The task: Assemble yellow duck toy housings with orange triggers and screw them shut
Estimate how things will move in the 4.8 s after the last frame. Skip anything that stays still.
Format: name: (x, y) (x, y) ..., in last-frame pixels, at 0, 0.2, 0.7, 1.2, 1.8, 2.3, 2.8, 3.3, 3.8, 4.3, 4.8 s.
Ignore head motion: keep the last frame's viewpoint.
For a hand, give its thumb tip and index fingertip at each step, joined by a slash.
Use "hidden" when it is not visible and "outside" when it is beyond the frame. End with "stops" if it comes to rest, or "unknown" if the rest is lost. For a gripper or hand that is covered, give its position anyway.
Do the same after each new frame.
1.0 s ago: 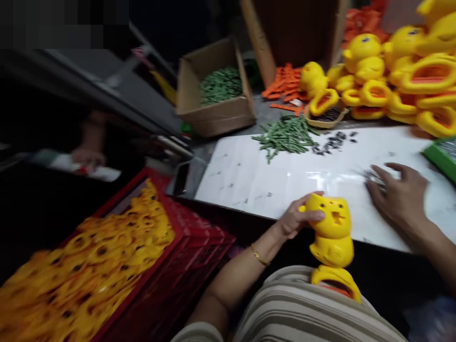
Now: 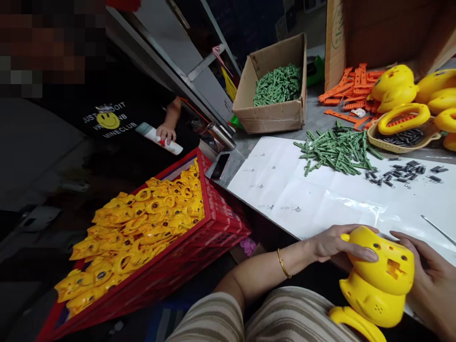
yellow duck toy housing with orange trigger: (373, 289) (379, 294) (396, 299) (398, 306) (428, 331) (419, 329) outside outside (417, 309) (413, 315) (399, 305)
left hand: (383, 266)/(382, 237) (382, 264)/(383, 237) (420, 291)/(407, 241) (428, 297)/(412, 249) (451, 312)/(425, 262) (438, 297)/(417, 257) outside/(453, 283) outside/(447, 281) (441, 337)/(420, 305) outside/(409, 294) outside/(403, 306)
right hand: (401, 246)/(394, 240) (403, 242)/(395, 237) (442, 257)/(410, 233) (445, 274)/(424, 241) outside/(428, 247) outside/(429, 249) outside/(429, 249) outside/(426, 248) outside/(432, 245) outside/(427, 252) outside/(415, 256)

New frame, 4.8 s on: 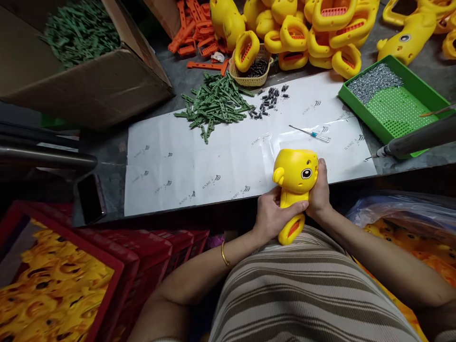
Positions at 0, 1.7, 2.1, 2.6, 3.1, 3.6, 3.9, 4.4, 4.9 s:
yellow duck toy housing with orange trigger: (294, 192) (300, 198) (300, 199) (311, 202) (301, 192) (301, 196) (296, 204) (279, 194) (300, 194)
left hand: (309, 200)/(296, 190) (313, 215)/(304, 202) (314, 214)/(303, 199) (325, 220)/(314, 208) (313, 205)/(304, 193) (300, 187)/(288, 164) (285, 208)/(279, 163) (258, 187)/(265, 154) (304, 214)/(292, 164)
right hand: (321, 156)/(293, 157) (322, 165)/(300, 173) (323, 165)/(295, 173) (334, 168)/(310, 175) (329, 156)/(297, 161) (323, 156)/(297, 159) (328, 156)/(290, 161) (269, 190)/(274, 160) (304, 210)/(294, 163)

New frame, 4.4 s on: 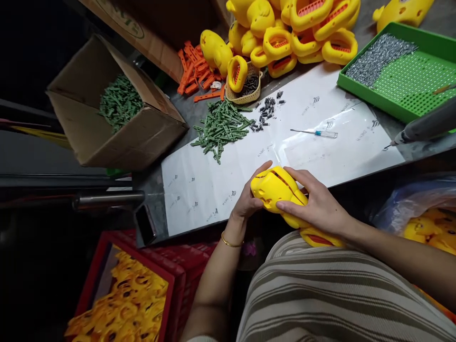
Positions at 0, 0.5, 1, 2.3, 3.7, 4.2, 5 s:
yellow duck toy housing with orange trigger: (289, 203) (304, 206) (314, 206) (291, 195) (296, 190) (296, 190) (299, 192)
small screwdriver with clear and blue handle: (316, 133) (316, 133) (316, 133) (316, 133) (321, 156) (314, 144) (321, 156)
left hand: (265, 202)/(271, 164) (308, 229)/(294, 173) (330, 221)/(308, 176) (267, 172)/(283, 162) (293, 174)/(283, 155) (295, 173)/(285, 155) (298, 174)/(289, 158)
right hand: (276, 203)/(279, 170) (308, 224)/(296, 172) (322, 166)/(298, 179) (285, 198)/(282, 170) (331, 152)/(327, 159) (301, 150)/(314, 160) (334, 147)/(331, 165)

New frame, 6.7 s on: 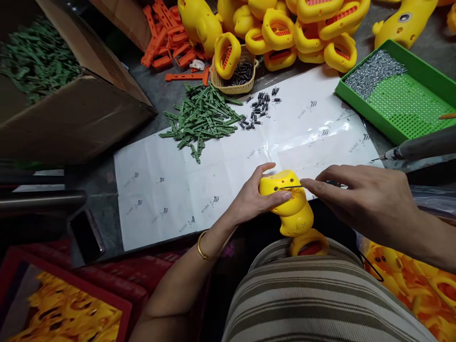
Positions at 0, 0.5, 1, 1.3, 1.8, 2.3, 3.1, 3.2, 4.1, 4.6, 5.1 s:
yellow duck toy housing with orange trigger: (292, 209) (293, 212) (286, 213) (279, 210) (289, 214) (291, 219) (299, 212) (301, 213) (266, 188) (279, 191) (286, 183)
small screwdriver with clear and blue handle: (306, 185) (300, 190) (323, 150) stops
left hand: (291, 193)/(276, 166) (294, 204)/(279, 165) (266, 212)/(270, 171) (265, 215)/(274, 178) (301, 222)/(290, 191) (309, 224)/(295, 192) (311, 209)/(281, 174) (314, 212)/(282, 176) (263, 202)/(267, 181) (294, 201)/(283, 184) (304, 200)/(280, 178)
right hand: (326, 185)/(305, 184) (310, 194)/(297, 200) (300, 186)/(297, 167) (276, 225)/(277, 194) (282, 234)/(280, 202) (290, 236)/(280, 201) (302, 150)/(279, 158) (301, 150)/(279, 159) (274, 206)/(275, 186) (299, 159)/(290, 184) (316, 152)/(274, 163)

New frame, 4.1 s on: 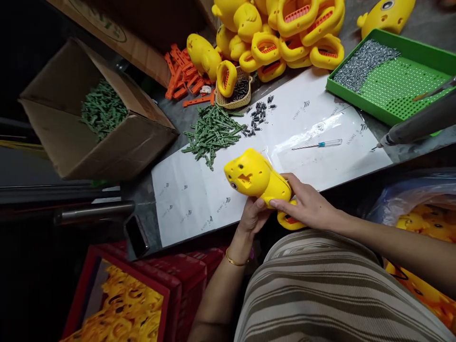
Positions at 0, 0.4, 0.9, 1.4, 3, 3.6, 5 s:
yellow duck toy housing with orange trigger: (265, 184) (276, 186) (283, 178) (283, 180) (288, 204) (284, 214) (287, 208)
left hand: (261, 196)/(268, 178) (288, 194)/(280, 179) (299, 192)/(278, 175) (299, 194)/(277, 183) (275, 208)/(295, 198) (271, 213)/(302, 210) (270, 217)/(314, 216)
right hand: (271, 199)/(275, 182) (290, 156)/(286, 179) (303, 147)/(271, 161) (296, 151)/(277, 161) unknown

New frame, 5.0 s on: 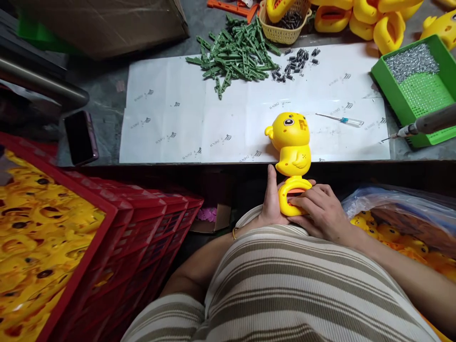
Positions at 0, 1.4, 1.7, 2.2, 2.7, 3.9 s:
left hand: (269, 165)/(311, 178) (273, 163)/(311, 171) (272, 160)/(308, 169) (280, 164)/(309, 175) (292, 163)/(309, 174) (303, 173)/(293, 171)
right hand: (290, 215)/(288, 203) (291, 214)/(303, 211) (296, 214)/(305, 212) (302, 214)/(307, 209) (292, 212)/(295, 210) (300, 164)/(291, 163)

